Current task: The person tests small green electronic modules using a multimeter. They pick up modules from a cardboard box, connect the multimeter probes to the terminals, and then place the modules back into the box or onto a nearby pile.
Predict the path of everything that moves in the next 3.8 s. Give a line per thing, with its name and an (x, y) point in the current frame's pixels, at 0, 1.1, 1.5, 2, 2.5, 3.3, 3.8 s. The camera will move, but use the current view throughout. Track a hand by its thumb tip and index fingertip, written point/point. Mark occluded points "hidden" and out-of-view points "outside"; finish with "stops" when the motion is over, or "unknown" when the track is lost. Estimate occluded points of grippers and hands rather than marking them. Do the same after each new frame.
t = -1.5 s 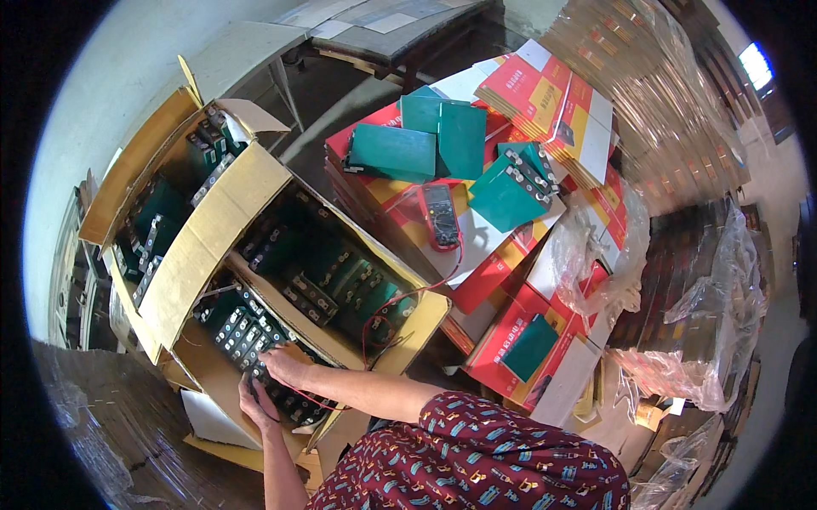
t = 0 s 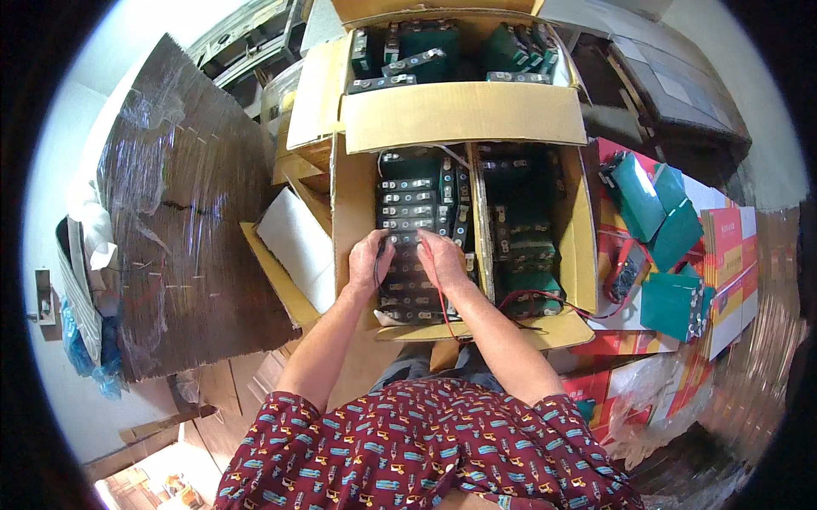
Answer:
red test probe with lead: (425, 246) (424, 233) (414, 235) (398, 231) (408, 230) (427, 220) (427, 220)
black test probe with lead: (380, 249) (385, 232) (375, 232) (364, 232) (376, 228) (387, 220) (386, 219)
left hand: (389, 243)/(386, 232) (391, 230)/(387, 217) (383, 230)/(382, 217) (370, 229)/(369, 218) (384, 225)/(384, 213) (395, 215)/(392, 203) (394, 215)/(392, 202)
right hand: (420, 247)/(420, 231) (422, 238)/(417, 218) (411, 229)/(411, 222) (393, 216)/(392, 222) (406, 218)/(403, 217) (424, 222)/(424, 204) (424, 222)/(423, 204)

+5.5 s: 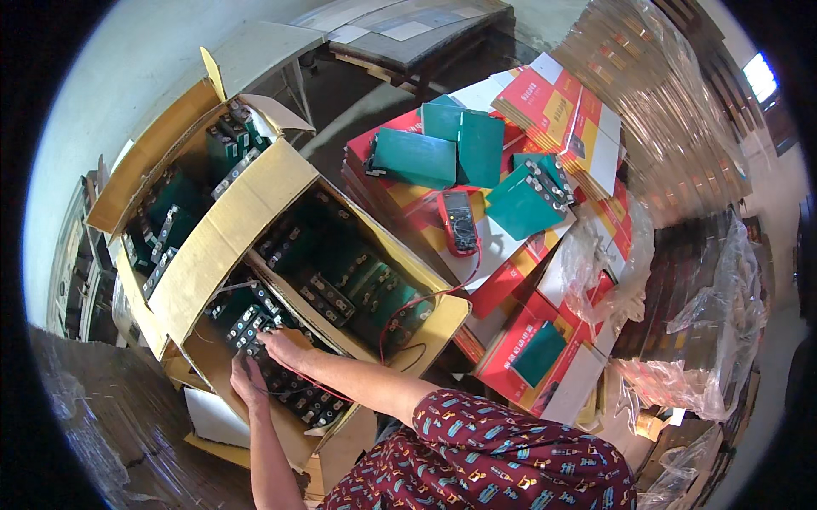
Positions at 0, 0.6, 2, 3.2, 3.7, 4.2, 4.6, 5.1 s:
red test probe with lead: (271, 342) (277, 337) (265, 330) (261, 334) (257, 328) (330, 355) (439, 306) (435, 275)
black test probe with lead: (246, 367) (256, 361) (245, 352) (239, 359) (239, 353) (276, 375) (388, 350) (324, 316)
left hand: (246, 358)/(240, 349) (257, 355)/(247, 349) (248, 346)/(237, 339) (240, 349)/(235, 340) (241, 350)/(236, 342) (278, 370)/(270, 357) (390, 349)/(383, 329) (329, 307)/(320, 293)
right hand: (258, 331)/(265, 350) (277, 341)/(266, 332) (267, 336)/(255, 325) (248, 330)/(255, 334) (249, 331)/(256, 335) (352, 374)/(338, 359) (446, 316)/(439, 302) (447, 282)/(438, 272)

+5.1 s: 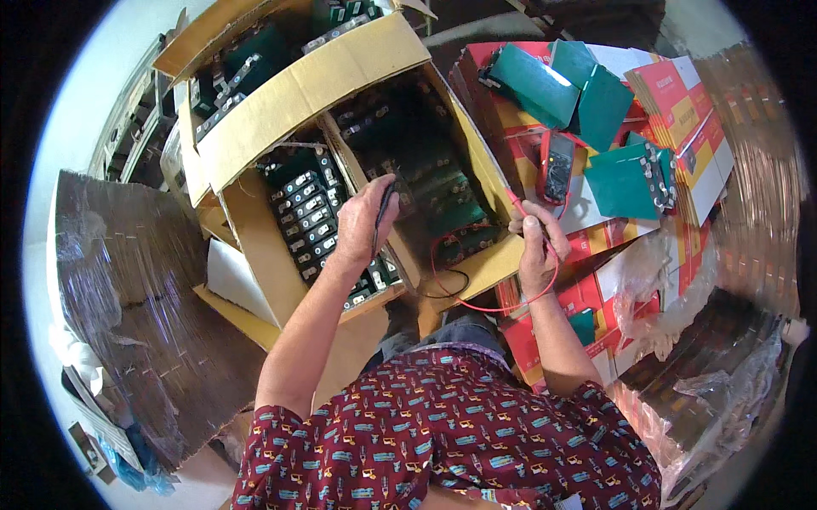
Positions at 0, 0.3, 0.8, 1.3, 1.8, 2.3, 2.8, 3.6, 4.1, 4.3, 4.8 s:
red test probe with lead: (518, 205) (472, 209) (437, 209) (438, 209) (434, 211) (432, 216) (417, 214) (416, 212) (420, 216) (421, 215) (414, 221)
black test probe with lead: (384, 203) (359, 173) (372, 174) (376, 177) (375, 178) (374, 178) (370, 177) stops
left hand: (393, 195)/(389, 177) (371, 172)/(368, 156) (377, 177)/(376, 170) (380, 181)/(382, 173) (381, 181)/(383, 173) (380, 180)/(381, 173) (375, 181)/(376, 174) (376, 181)/(378, 174) (364, 181)/(365, 176) stops
right hand: (528, 218)/(522, 204) (483, 220)/(481, 210) (423, 204)/(424, 193) (425, 205)/(420, 194) (422, 208)/(415, 199) (417, 212)/(412, 203) (410, 216)/(412, 214) (412, 217)/(413, 211) (413, 215)/(409, 205) (414, 216)/(410, 202) (407, 222)/(401, 209)

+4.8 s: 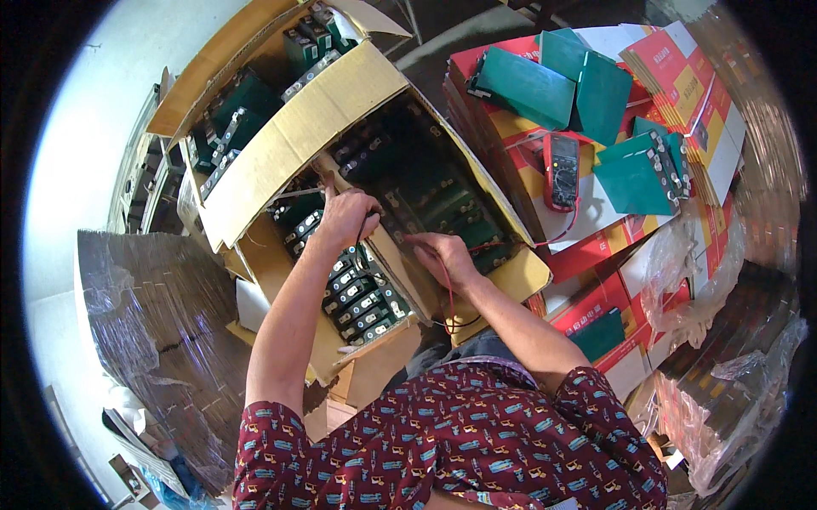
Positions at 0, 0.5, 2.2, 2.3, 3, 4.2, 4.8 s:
red digital multimeter: (562, 171) (562, 171) (562, 171) (562, 171) (572, 162) (337, 465) (291, 373)
red test probe with lead: (425, 249) (421, 249) (409, 250) (407, 251) hidden hidden hidden
black test probe with lead: (371, 212) (373, 211) (366, 211) (365, 212) (361, 264) (270, 373) (296, 376)
left hand: (375, 217)/(375, 211) (376, 217)/(375, 211) (371, 217)/(368, 212) (370, 218)/(367, 213) (369, 268)/(360, 248) (274, 380)/(274, 365) (288, 376)/(293, 367)
right hand: (419, 250)/(411, 238) (414, 253)/(406, 239) (405, 255)/(400, 242) (405, 256)/(400, 243) (557, 167)/(575, 151) outside/(368, 410) (297, 405)/(285, 361)

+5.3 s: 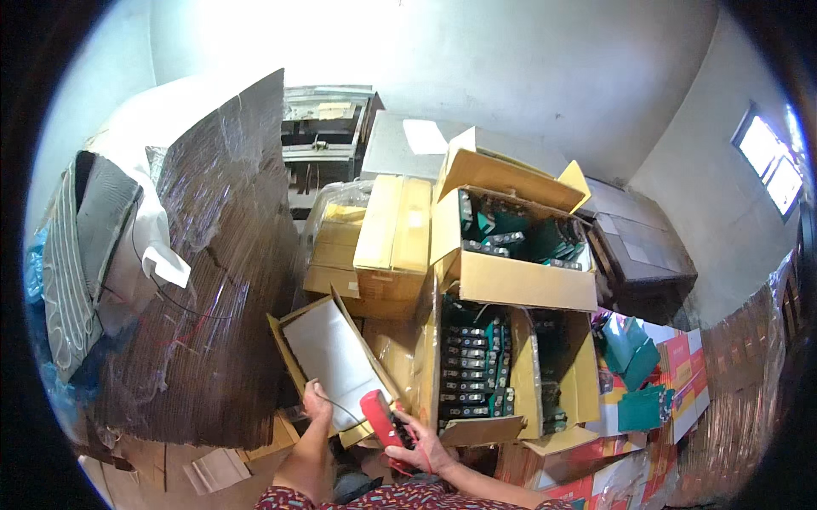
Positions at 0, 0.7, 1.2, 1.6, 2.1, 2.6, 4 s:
red digital multimeter: (387, 431) (396, 436) (378, 429) (380, 420) (488, 370) (474, 366) (474, 366)
black test probe with lead: (319, 394) (336, 390) (304, 355) (306, 344) (308, 336) (302, 343) (347, 421)
white foam sheet: (334, 360) (334, 360) (330, 361) (337, 365) (343, 367) (338, 366) (359, 434)
left hand: (319, 383)/(317, 379) (330, 385)/(321, 384) (306, 347)/(293, 339) (309, 348)/(302, 334) (316, 344)/(302, 328) (314, 346)/(300, 328) (351, 417)/(351, 412)
right hand: (388, 451)/(397, 414) (382, 453)/(404, 428) (370, 448)/(389, 422) (372, 443)/(398, 415) (473, 380)/(503, 365) (491, 391)/(509, 376) (362, 422)/(364, 415)

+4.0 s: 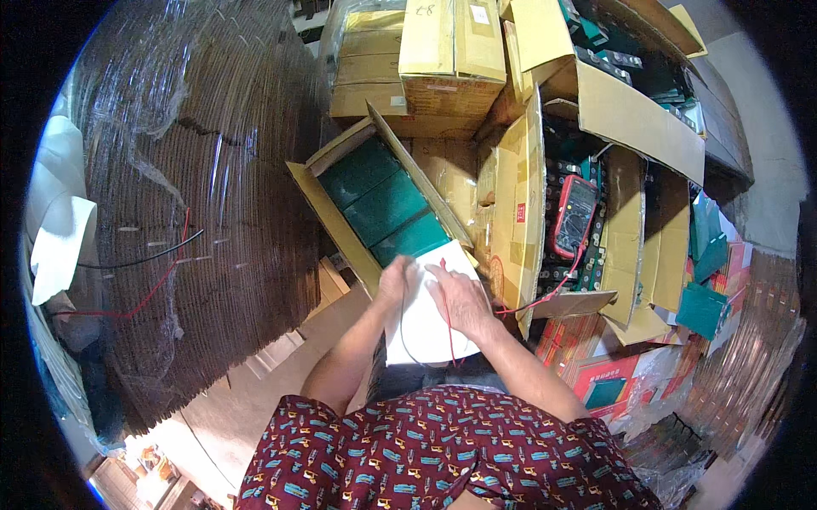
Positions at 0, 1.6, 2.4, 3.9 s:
red test probe with lead: (443, 270) (432, 239) (436, 229) (403, 273)
black test probe with lead: (406, 274) (411, 297) (387, 268) (342, 278)
white foam sheet: (430, 310) (441, 323) stops
green battery module: (411, 240) (411, 249) (407, 243) (369, 276)
left hand: (410, 269)/(410, 261) (417, 292)/(417, 283) (394, 261)/(388, 250) (350, 276)/(340, 257)
right hand: (430, 287)/(431, 274) (432, 238)/(438, 236) (435, 233)/(430, 234) (408, 269)/(410, 268)

